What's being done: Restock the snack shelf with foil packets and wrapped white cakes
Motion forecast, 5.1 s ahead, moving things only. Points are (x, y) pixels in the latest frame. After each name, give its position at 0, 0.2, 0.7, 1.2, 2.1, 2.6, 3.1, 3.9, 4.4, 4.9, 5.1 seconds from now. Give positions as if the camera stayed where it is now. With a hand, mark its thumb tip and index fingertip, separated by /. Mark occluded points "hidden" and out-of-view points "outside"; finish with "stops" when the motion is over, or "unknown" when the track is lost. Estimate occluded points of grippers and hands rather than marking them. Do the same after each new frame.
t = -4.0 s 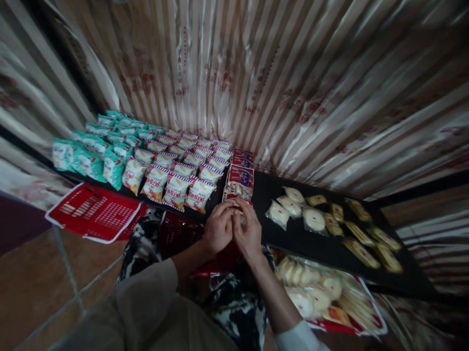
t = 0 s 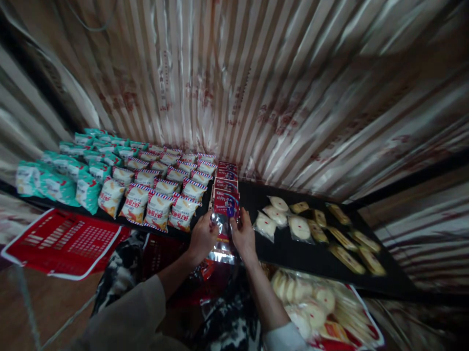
red and silver foil packet: hidden hidden hidden hidden hidden hidden (182, 274) (203, 266) (228, 239) (224, 230) (223, 230)
left hand: (216, 226)/(214, 211) (214, 225)/(214, 212) (216, 227)/(215, 212) (217, 231)/(218, 218) (166, 305)/(163, 299) (156, 316)/(158, 311) (155, 314)/(156, 317) (184, 248)/(184, 228) (212, 242)/(214, 223) (210, 234)/(212, 219) (213, 234)/(212, 220)
right hand: (233, 217)/(241, 207) (232, 218)/(240, 208) (224, 208)/(225, 198) (223, 204)/(227, 195) (172, 288)/(168, 285) (173, 294)/(164, 284) unknown

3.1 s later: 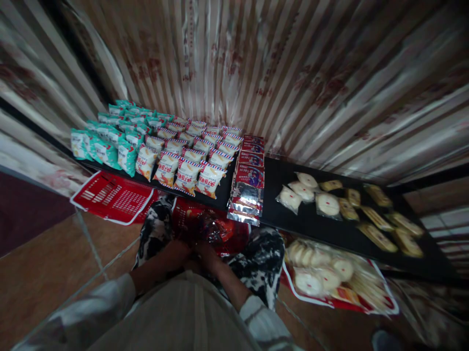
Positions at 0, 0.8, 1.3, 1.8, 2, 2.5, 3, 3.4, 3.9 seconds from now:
red and silver foil packet: (207, 232) (233, 221) (254, 205) (249, 199) stops
left hand: (187, 257)/(188, 259) (218, 204)/(217, 189) (240, 205)/(242, 190) (237, 199)/(239, 187) stops

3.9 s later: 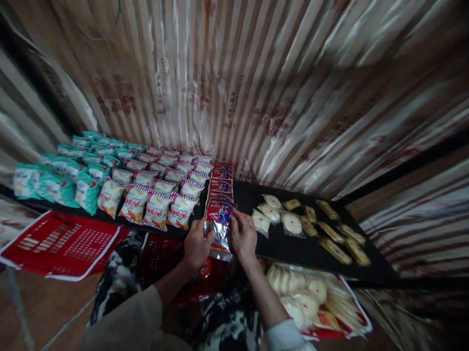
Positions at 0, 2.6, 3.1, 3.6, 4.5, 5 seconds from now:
red and silver foil packet: (219, 226) (219, 215) stops
red and silver foil packet: hidden (188, 259) (190, 261) (189, 257) (232, 209) (229, 176)
left hand: (211, 231)/(207, 218) (181, 265)/(182, 267) unknown
right hand: (235, 218)/(232, 210) (184, 278)/(178, 270) (186, 270)/(179, 261) (178, 275)/(171, 274) (244, 213)/(240, 210) (237, 177)/(236, 174)

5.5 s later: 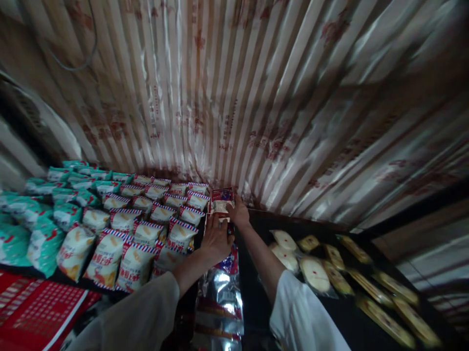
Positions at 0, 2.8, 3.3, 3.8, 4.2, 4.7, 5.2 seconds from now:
red and silver foil packet: hidden hidden outside outside outside outside (226, 277)

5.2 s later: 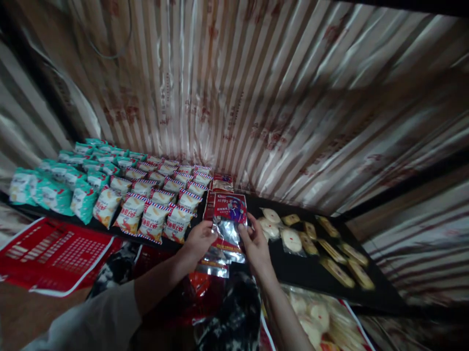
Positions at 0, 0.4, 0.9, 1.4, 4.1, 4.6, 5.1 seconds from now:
red and silver foil packet: (224, 224) (227, 196) (222, 193) stops
left hand: (221, 233)/(220, 229) (224, 207)/(228, 199) (219, 205)/(226, 205) (220, 210)/(221, 200) (174, 269)/(173, 267) (168, 298)/(172, 291) (161, 295)/(160, 302)
right hand: (240, 224)/(245, 213) (238, 194)/(240, 187) (233, 192)/(232, 186) (231, 194)/(230, 189) (173, 298)/(169, 291) (176, 300)/(168, 291) (166, 303)/(160, 304)

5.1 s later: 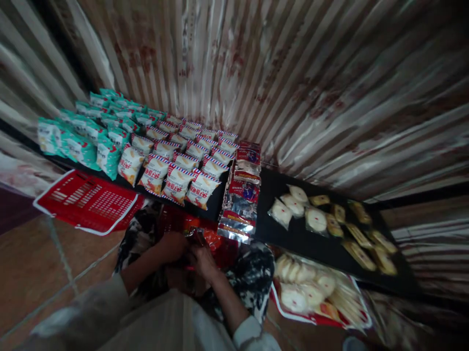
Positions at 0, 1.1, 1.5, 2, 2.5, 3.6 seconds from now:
red and silver foil packet: (195, 242) (252, 246) (264, 193) (255, 170) (251, 168) (253, 172)
left hand: (185, 248)/(184, 253) (231, 238)/(231, 235) (245, 206)/(252, 193) (245, 184)/(248, 172) (244, 185)/(244, 173) (245, 189)/(238, 174)
right hand: (189, 255)/(184, 255) (258, 243)/(270, 222) (275, 192)/(279, 179) (263, 171)/(262, 165) (257, 172)/(258, 165) (266, 180)/(251, 184)

